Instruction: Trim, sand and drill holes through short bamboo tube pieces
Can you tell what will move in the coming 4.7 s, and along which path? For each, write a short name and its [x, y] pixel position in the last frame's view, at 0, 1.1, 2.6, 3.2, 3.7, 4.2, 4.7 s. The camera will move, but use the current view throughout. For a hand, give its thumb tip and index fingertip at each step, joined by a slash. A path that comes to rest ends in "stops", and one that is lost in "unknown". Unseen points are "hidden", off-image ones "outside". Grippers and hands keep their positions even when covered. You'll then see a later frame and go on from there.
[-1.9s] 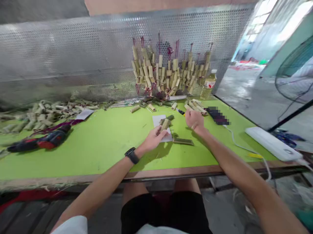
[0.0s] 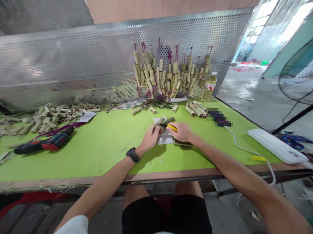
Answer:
yellow and black utility knife: [171, 127] [170, 128] [171, 126] [170, 127] [184, 117] [172, 125] [170, 127]
right hand: [166, 128]/[168, 132] [166, 129]/[169, 133] [168, 126]/[168, 129] [167, 127]/[168, 129] [180, 116]/[181, 119] [169, 125]/[170, 129] [166, 128]/[168, 132]

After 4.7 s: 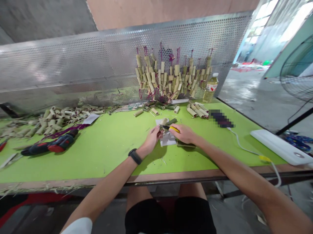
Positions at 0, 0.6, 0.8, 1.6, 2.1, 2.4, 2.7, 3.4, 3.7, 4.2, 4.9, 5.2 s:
yellow and black utility knife: [173, 129] [183, 117] [174, 126] [173, 128] [172, 131] [173, 129] [173, 130] [173, 129] [175, 122] [169, 130] [169, 130] [182, 119]
right hand: [169, 129]/[170, 133] [180, 118]/[182, 121] [170, 126]/[173, 131] [168, 128]/[169, 126] [168, 135]/[166, 136] [166, 132]/[169, 136] [167, 131]/[168, 136] [167, 132]/[170, 136] [172, 125]/[173, 131] [166, 133]/[168, 138] [165, 131]/[168, 136] [179, 119]/[181, 126]

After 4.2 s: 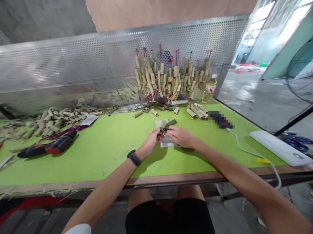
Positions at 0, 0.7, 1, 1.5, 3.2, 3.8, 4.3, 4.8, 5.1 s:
yellow and black utility knife: [169, 131] [169, 131] [182, 119] [168, 131] [169, 131] [170, 130] [173, 122] [174, 125] [171, 130]
right hand: [166, 134]/[168, 139] [165, 132]/[168, 137] [179, 120]/[181, 127] [165, 135]/[167, 139] [166, 135]/[168, 139] [166, 133]/[167, 136] [172, 126]/[171, 131] [170, 129]/[171, 134] [168, 133]/[170, 137]

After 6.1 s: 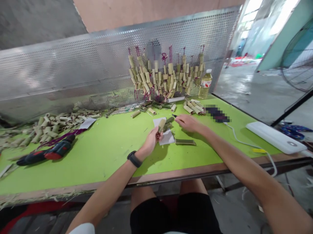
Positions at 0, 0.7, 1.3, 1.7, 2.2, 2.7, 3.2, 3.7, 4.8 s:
yellow and black utility knife: [178, 118] [170, 129] stops
right hand: [175, 119]/[178, 126] [166, 130]/[168, 135] stops

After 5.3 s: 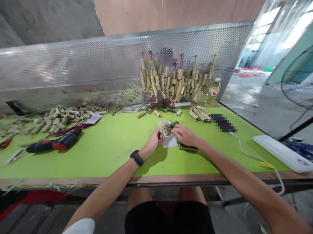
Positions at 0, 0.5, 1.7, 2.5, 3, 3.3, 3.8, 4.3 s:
short pale bamboo tube: [163, 127] [164, 130] [165, 131] [165, 129] [168, 129] [162, 131] [163, 136] [166, 133]
left hand: [162, 125]/[161, 133] [165, 126]/[165, 133] [164, 130]/[165, 134] [163, 129]/[166, 134] [165, 126]/[162, 135] [161, 123]/[159, 130] [166, 128]/[164, 131] [171, 138]/[165, 136]

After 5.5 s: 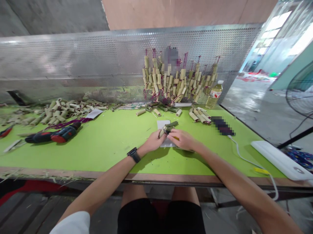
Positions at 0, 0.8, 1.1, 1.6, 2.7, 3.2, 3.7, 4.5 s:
yellow and black utility knife: [173, 135] [172, 135] [170, 133] [183, 124] [172, 132] [179, 123] [172, 134] [179, 124]
right hand: [167, 137]/[171, 142] [167, 136]/[170, 141] [166, 136]/[168, 140] [179, 124]/[181, 131] [167, 133]/[174, 143] [176, 125]/[179, 136] [166, 136]/[174, 145] [176, 126]/[180, 137]

